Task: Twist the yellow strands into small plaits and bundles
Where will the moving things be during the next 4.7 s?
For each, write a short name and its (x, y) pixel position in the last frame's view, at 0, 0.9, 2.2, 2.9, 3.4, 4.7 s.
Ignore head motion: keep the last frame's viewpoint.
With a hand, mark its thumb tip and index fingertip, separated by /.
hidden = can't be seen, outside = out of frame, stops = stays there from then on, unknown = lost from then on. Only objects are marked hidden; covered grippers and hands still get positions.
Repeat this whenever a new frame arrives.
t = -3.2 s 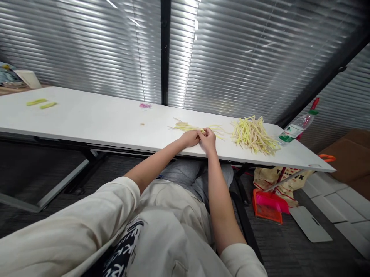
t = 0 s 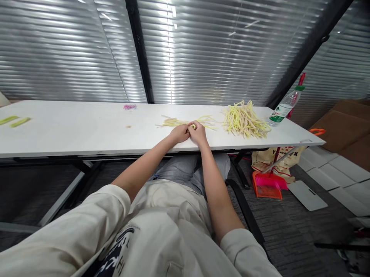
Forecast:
small folded bundle of yellow strands: (193, 127) (192, 125) (193, 127) (194, 129) (195, 131) (197, 135)
left hand: (189, 133)/(193, 129) (190, 132)/(194, 130) (193, 131)/(195, 128) (195, 132)/(197, 132) (196, 133)/(195, 135) (196, 135)/(196, 136)

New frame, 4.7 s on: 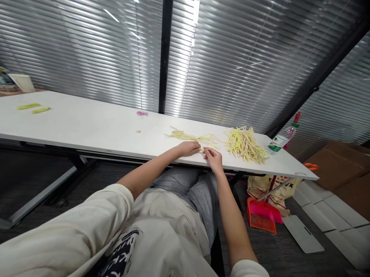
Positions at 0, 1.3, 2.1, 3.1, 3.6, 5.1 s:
small folded bundle of yellow strands: (202, 150) (203, 152) (201, 149) (194, 147) stops
single pale yellow strand: hidden hidden hidden hidden (207, 145) (204, 153)
left hand: (200, 150)/(200, 151) (200, 150)/(200, 152) (196, 146)/(195, 149) (190, 135)/(191, 134) (196, 138)/(200, 134) (183, 152)/(185, 145)

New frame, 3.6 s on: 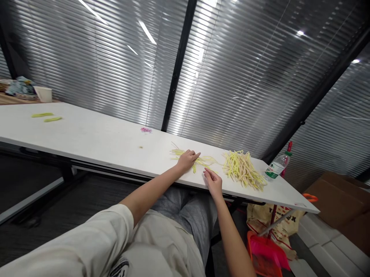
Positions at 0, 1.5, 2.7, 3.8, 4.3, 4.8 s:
small folded bundle of yellow strands: (194, 168) (194, 168) (197, 161) (202, 161) (202, 162) (205, 165)
single pale yellow strand: (207, 166) (204, 174) (209, 171) (208, 172) (209, 172) (203, 173)
left hand: (197, 158)/(201, 155) (184, 171)/(185, 164) (196, 154)/(193, 150) (203, 157)/(203, 158) (202, 155)/(201, 160) (206, 156)/(204, 167)

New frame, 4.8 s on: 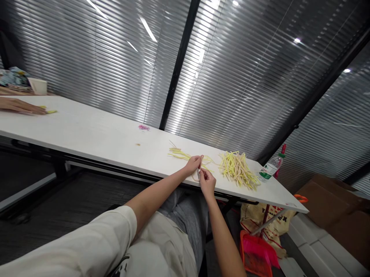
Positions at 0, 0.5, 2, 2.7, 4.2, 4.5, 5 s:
left hand: (203, 155)/(201, 166) (203, 156)/(203, 160) (206, 158)/(204, 159) stops
right hand: (201, 172)/(200, 169) (204, 171)/(203, 168) (205, 172)/(206, 164) (204, 172)/(201, 165) stops

